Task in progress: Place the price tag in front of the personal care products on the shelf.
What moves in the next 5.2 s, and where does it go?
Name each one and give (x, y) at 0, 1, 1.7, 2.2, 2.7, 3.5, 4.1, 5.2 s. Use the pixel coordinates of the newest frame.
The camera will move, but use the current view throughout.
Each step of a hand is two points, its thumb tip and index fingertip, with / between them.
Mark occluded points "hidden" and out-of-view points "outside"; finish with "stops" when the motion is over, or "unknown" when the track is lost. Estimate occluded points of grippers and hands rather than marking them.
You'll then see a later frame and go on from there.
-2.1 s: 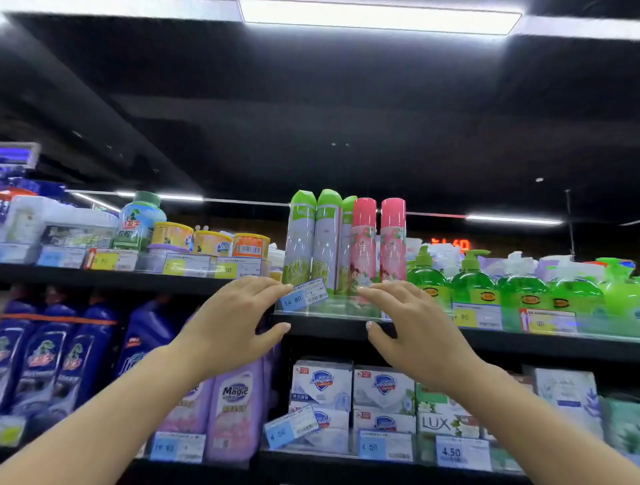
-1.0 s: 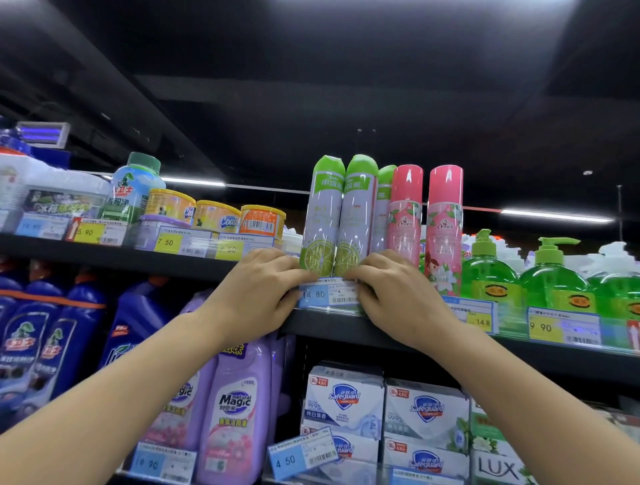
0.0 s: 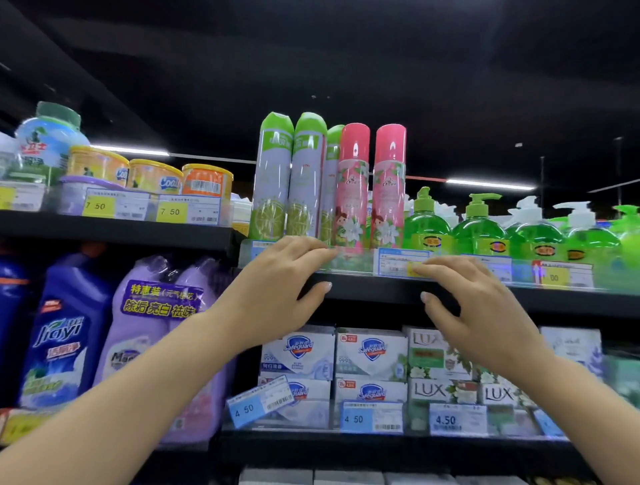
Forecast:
left hand: (325, 283)/(330, 252) (513, 295)/(499, 259) (505, 288)/(492, 258) (609, 301)/(599, 263) outside outside outside outside
right hand: (426, 295)/(415, 270) (621, 317)/(596, 289) (592, 312)/(569, 285) outside outside outside outside outside

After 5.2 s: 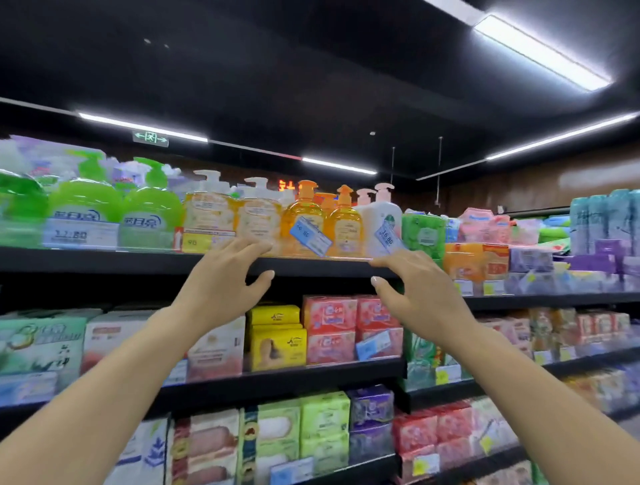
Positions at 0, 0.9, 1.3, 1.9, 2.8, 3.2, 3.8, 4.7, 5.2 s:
pale blue 16.80 price tag: (390, 240) (390, 240) (390, 240) (390, 240) (389, 240) (384, 241) (382, 243) (381, 253) (383, 252)
left hand: (270, 273)/(271, 245) (283, 275)/(282, 260) (285, 273)/(282, 260) (283, 273)/(281, 260) (330, 273)/(329, 254) (354, 274)/(344, 259) (359, 273)/(345, 263) (362, 276)/(345, 264) (384, 294)/(372, 274)
right hand: (373, 278)/(371, 262) (331, 241)/(329, 232) (322, 239)/(318, 230) (326, 234)/(314, 231) (398, 246)/(392, 236) (403, 246)/(397, 236) (395, 240)/(389, 232) (398, 247)/(387, 240) (441, 273)/(431, 262)

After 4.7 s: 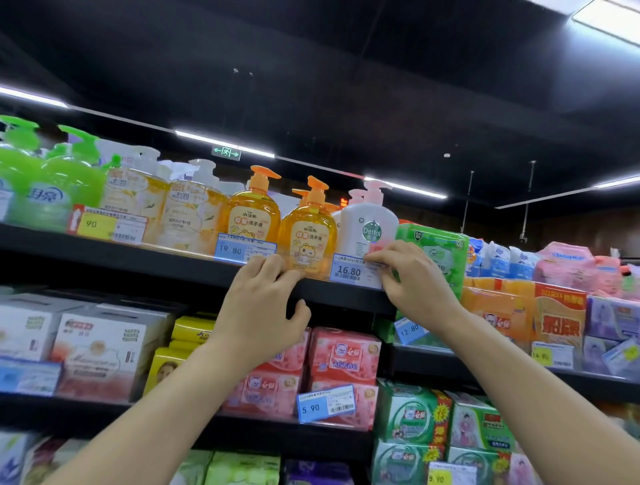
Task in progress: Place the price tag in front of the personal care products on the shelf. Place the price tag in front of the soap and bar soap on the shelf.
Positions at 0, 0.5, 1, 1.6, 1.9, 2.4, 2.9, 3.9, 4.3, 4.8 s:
blue and white 12.80 price tag: (410, 329) (410, 329) (410, 329) (425, 326) (426, 333) stops
left hand: (303, 299)/(294, 279) (326, 331)/(325, 299) (399, 376)/(395, 347) (408, 390)/(403, 351) (410, 389)/(406, 351) (417, 388)/(407, 354) (518, 407)/(500, 371) (609, 395)/(589, 377) (607, 398)/(587, 376) (603, 401)/(584, 377)
right hand: (380, 267)/(366, 255) (444, 315)/(429, 297) (476, 332)/(463, 316) (445, 308)/(428, 299) (451, 322)/(438, 318) (489, 343)/(476, 328) (596, 390)/(584, 371) outside/(636, 336) (639, 346)/outside (639, 342)/outside

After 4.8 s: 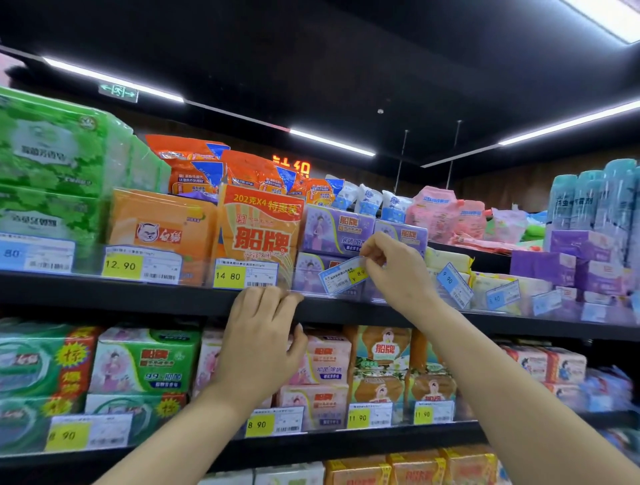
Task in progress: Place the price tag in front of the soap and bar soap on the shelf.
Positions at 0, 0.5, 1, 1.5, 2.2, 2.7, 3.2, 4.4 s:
blue 9.90 price tag: (455, 285) (455, 285) (455, 285) (458, 286) (444, 283) (436, 291) (442, 296) (445, 296)
left hand: (295, 325)/(293, 300) (294, 330)/(292, 301) (291, 334)/(292, 304) (403, 330)/(392, 303) (440, 331)/(423, 310) (434, 333)/(421, 310) (435, 338)/(421, 310) (494, 333)/(480, 315)
right hand: (363, 258)/(361, 256) (374, 274)/(365, 268) (377, 296)/(370, 273) (477, 311)/(468, 294) (470, 285)/(457, 271) (462, 286)/(444, 277) (465, 301)/(452, 279) (523, 287)/(509, 282)

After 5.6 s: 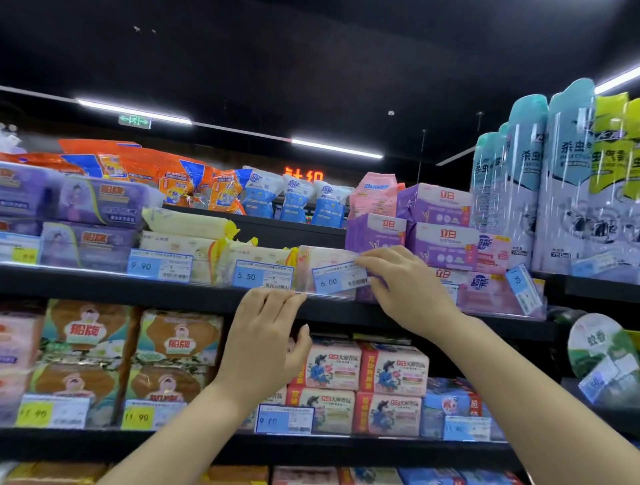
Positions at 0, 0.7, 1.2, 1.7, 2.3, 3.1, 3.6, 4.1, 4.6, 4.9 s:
blue 7.90 price tag: (524, 289) (524, 289) (524, 289) (524, 289) (511, 290) (499, 301) stops
left hand: (306, 325)/(301, 297) (307, 321)/(301, 298) (368, 330)/(364, 303) (470, 337)/(459, 314) (473, 330)/(461, 311) (476, 339)/(461, 315) (580, 330)/(550, 297) (593, 308)/(560, 278) stops
right hand: (375, 277)/(357, 257) (369, 288)/(354, 267) (467, 326)/(460, 301) (556, 309)/(547, 286) (541, 298)/(520, 282) (551, 316)/(540, 283) outside outside (609, 249)/(590, 245) (626, 254)/(607, 251)

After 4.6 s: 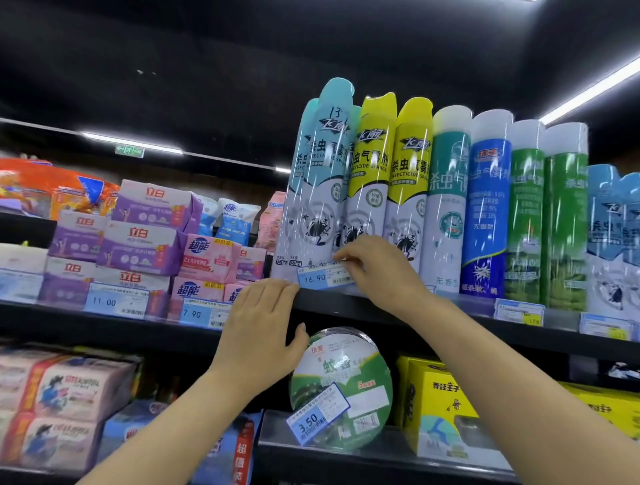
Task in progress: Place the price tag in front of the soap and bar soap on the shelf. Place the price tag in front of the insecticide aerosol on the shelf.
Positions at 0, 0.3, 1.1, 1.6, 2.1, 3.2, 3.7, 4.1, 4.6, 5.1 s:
left hand: (301, 323)/(292, 291) (301, 323)/(291, 292) (298, 327)/(291, 294) (380, 353)/(376, 315) (511, 363)/(485, 324) (521, 363)/(500, 326) (464, 339)/(441, 302) (443, 326)/(415, 292) (485, 328)/(456, 289) (488, 339)/(452, 302)
right hand: (346, 257)/(333, 253) (365, 264)/(350, 261) (395, 291)/(381, 275) (512, 354)/(499, 333) (625, 362)/(608, 342) (543, 319)/(526, 295) (530, 320)/(519, 295) (519, 327)/(510, 297) (573, 340)/(561, 312) (582, 337)/(566, 314)

